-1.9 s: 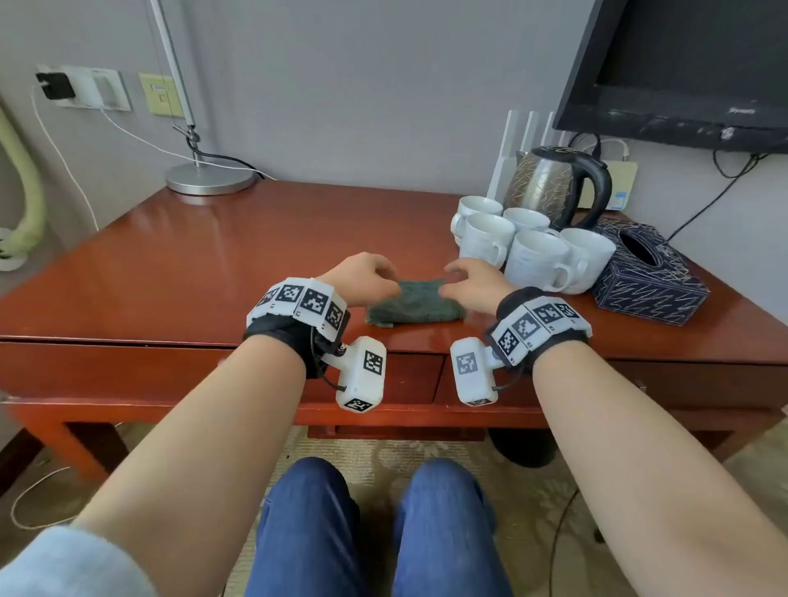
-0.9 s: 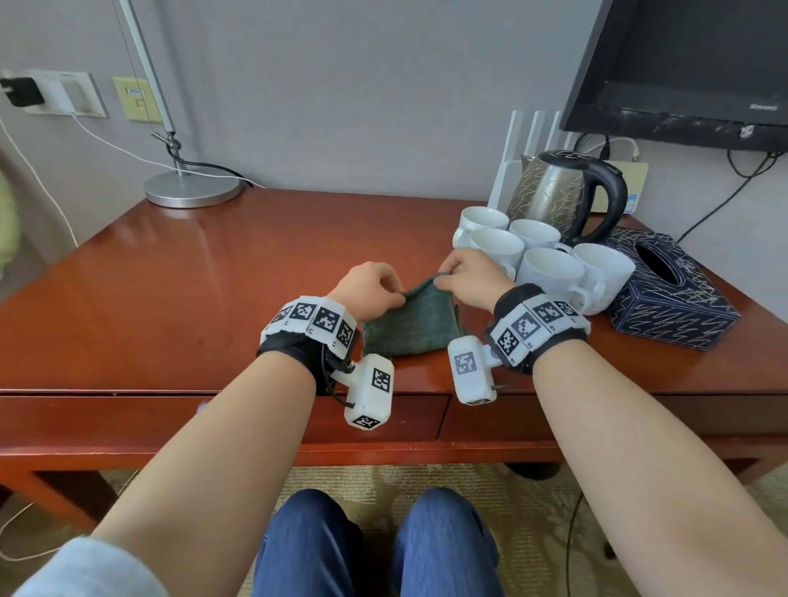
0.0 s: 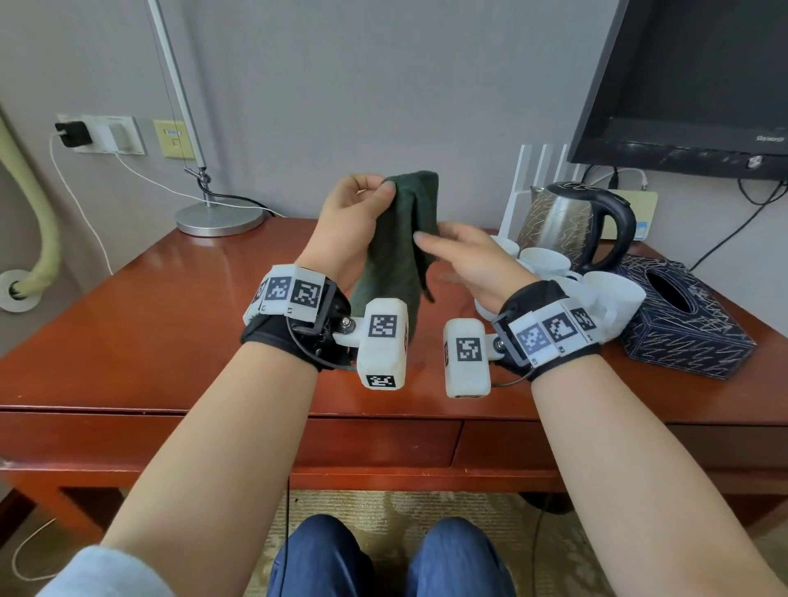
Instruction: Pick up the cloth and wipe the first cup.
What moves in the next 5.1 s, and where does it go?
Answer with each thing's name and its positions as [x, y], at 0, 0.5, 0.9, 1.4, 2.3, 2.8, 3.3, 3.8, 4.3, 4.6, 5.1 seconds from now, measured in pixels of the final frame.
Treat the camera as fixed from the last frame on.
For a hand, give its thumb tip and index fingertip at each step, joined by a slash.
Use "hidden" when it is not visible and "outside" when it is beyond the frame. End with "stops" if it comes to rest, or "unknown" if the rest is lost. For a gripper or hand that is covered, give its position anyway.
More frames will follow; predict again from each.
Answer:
dark green cloth: [396, 252] [398, 254] [411, 266] [410, 270] [443, 273] [425, 284] [524, 337] [608, 416] [623, 408] [648, 420] [636, 414]
left hand: [389, 189]/[388, 191] [376, 198]/[358, 193] [420, 205]/[418, 210] [419, 198]/[413, 215] [439, 185]/[451, 198] [422, 178]/[434, 186] [520, 258]/[526, 274] [544, 331]/[541, 336] [578, 316]/[578, 323] [613, 334]/[579, 296] [588, 353]/[571, 333]
right hand: [415, 236]/[409, 232] [436, 221]/[430, 224] [433, 212]/[423, 205] [422, 221]/[414, 220] [452, 173]/[436, 171] [442, 222]/[451, 228] [592, 217]/[569, 202] [676, 302]/[652, 286] [628, 345]/[639, 300] [636, 364]/[647, 318] [629, 358]/[637, 314]

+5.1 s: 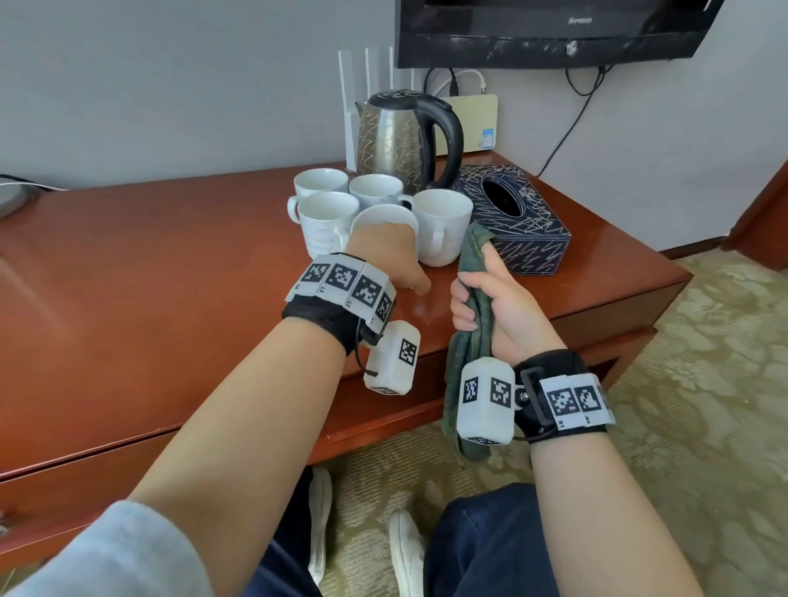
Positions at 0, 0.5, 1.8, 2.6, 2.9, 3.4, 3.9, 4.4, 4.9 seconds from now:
dark green cloth: [470, 335] [448, 340] [36, 419] [85, 285] [99, 305] [229, 345] [189, 131] [195, 168] [203, 179]
white mug with blue marks: [384, 223] [347, 231] outside outside outside [43, 242] [42, 18] [28, 44] [51, 63]
left hand: [423, 283]/[400, 266] [376, 264]/[363, 236] outside outside outside [79, 256]/[70, 217] [92, 45]/[79, 27] [79, 74]/[61, 44] [95, 96]/[94, 73]
right hand: [454, 279]/[459, 229] [424, 275]/[417, 215] [42, 438]/outside [80, 301]/[6, 249] [88, 319]/[20, 262] [181, 275]/[121, 214] [130, 37]/outside [138, 89]/[71, 17] [146, 108]/[72, 48]

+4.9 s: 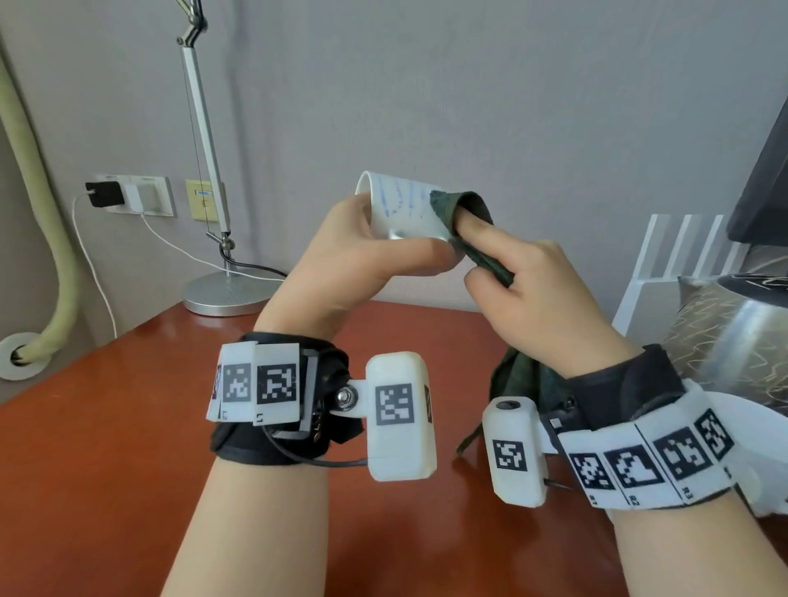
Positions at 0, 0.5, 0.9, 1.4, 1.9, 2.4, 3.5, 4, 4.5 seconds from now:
white mug with blue marks: [409, 212] [407, 196] [413, 198] [414, 197] [421, 192] [424, 201] [429, 233] [421, 234] [420, 228]
left hand: [449, 254]/[450, 226] [453, 244]/[442, 212] [458, 244]/[446, 208] [453, 252]/[449, 215] [461, 248]/[462, 209] [463, 262]/[464, 222] [453, 308]/[468, 265] [459, 317]/[455, 272] [457, 306]/[456, 263]
right hand: [484, 270]/[437, 199] [487, 267]/[444, 189] [497, 260]/[456, 183] [499, 257]/[458, 181] [498, 262]/[450, 197] [499, 270]/[444, 220] [465, 290]/[403, 262] [462, 295]/[396, 266] [464, 290]/[399, 257]

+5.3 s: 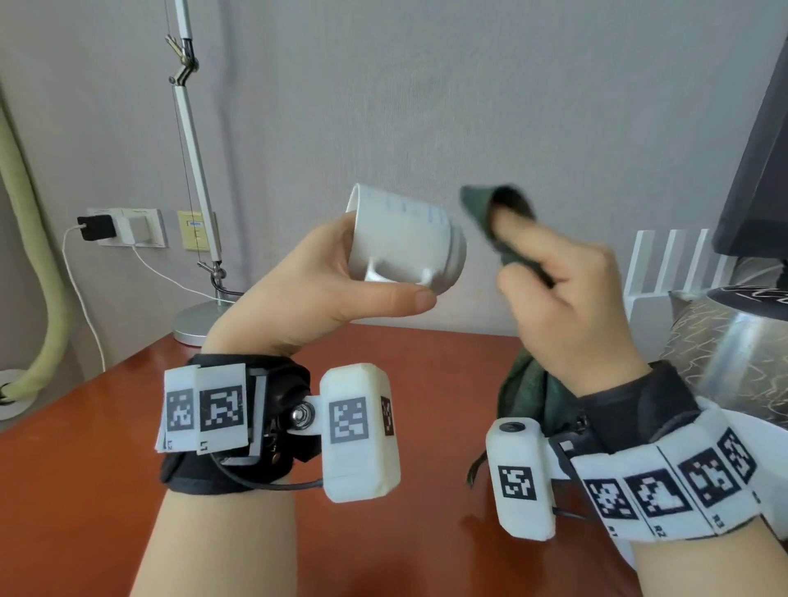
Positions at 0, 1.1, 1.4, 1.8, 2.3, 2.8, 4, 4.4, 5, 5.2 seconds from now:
dark green cloth: [529, 379] [521, 388] [524, 370] [517, 373] [511, 362] [511, 382] [516, 368] [512, 366] [506, 377] [506, 371]
white mug with blue marks: [404, 240] [418, 220] [419, 222] [430, 207] [418, 209] [404, 201] [411, 219] [406, 208] [389, 190] [402, 205]
left hand: [429, 298]/[433, 246] [445, 306]/[441, 227] [453, 293]/[461, 220] [434, 240]/[455, 216] [446, 262]/[454, 209] [427, 249]/[434, 194] [422, 264]/[437, 202] [416, 270]/[429, 202] [412, 264]/[427, 195] [424, 280]/[431, 229]
right hand: [506, 262]/[472, 191] [471, 290]/[426, 251] [497, 281]/[437, 208] [486, 286]/[422, 221] [474, 269]/[431, 183] [469, 271]/[429, 179] [488, 264]/[458, 167] [485, 268]/[459, 163] [483, 283]/[452, 189] [483, 274]/[454, 167]

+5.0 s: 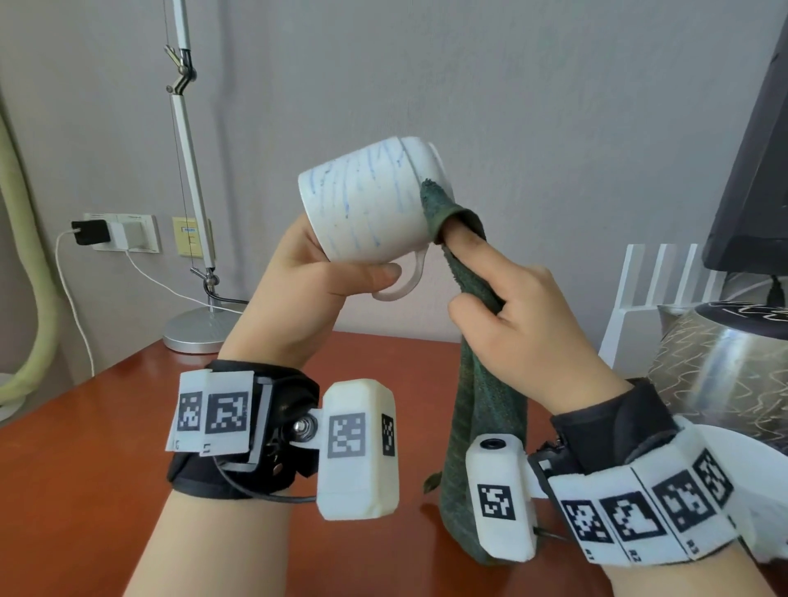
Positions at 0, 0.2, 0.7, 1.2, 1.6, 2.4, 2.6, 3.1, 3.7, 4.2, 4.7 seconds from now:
dark green cloth: [488, 391] [487, 386] [483, 385] [475, 396] [498, 379] [494, 401] [496, 399] [487, 407] [476, 374] [471, 385] [473, 366]
white mug with blue marks: [373, 203] [387, 218] [388, 222] [378, 218] [411, 225] [398, 241] [382, 228] [374, 225] [401, 225] [392, 248] [394, 248]
left hand: [396, 277]/[411, 209] [408, 292]/[415, 242] [387, 296]/[408, 259] [393, 291]/[403, 240] [395, 297]/[417, 246] [417, 298]/[436, 244] [396, 284]/[415, 221] [383, 289]/[404, 222] [383, 193]/[422, 190] [334, 206]/[381, 216] [337, 194]/[359, 214]
right hand: [467, 296]/[436, 203] [467, 288]/[437, 181] [463, 290]/[450, 179] [450, 301]/[430, 198] [480, 283]/[474, 177] [464, 281]/[410, 195] [463, 284]/[402, 216] [447, 293]/[383, 232] [465, 268]/[461, 183] [448, 280]/[436, 210] [467, 243]/[472, 230]

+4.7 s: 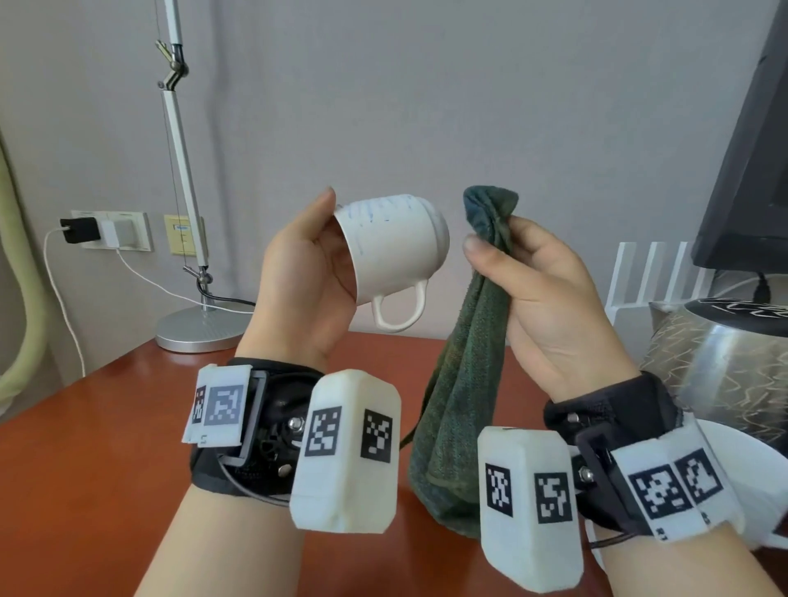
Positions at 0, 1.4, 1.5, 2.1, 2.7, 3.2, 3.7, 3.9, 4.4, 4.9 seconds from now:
dark green cloth: [470, 363] [437, 395] [439, 390] [453, 370] [459, 410] [473, 405] [480, 399] [473, 407] stops
white mug with blue marks: [392, 246] [357, 248] [357, 248] [369, 248] [395, 239] [401, 248] [393, 244] [386, 225] [396, 231] [406, 251]
left hand: [334, 192]/[356, 212] [295, 202]/[325, 212] [297, 201]/[328, 211] [314, 198]/[349, 210] [342, 196]/[394, 213] [355, 196]/[407, 216] [356, 192]/[406, 210] [333, 182]/[384, 195] [350, 189]/[398, 199] [380, 203]/[424, 215]
right hand: [464, 241]/[469, 228] [444, 268]/[448, 275] [454, 259]/[451, 264] [404, 298]/[475, 169] [416, 302]/[369, 218] [436, 297]/[391, 215] [447, 292]/[408, 205] [434, 309]/[394, 224] [449, 307]/[405, 217] [444, 301]/[410, 209]

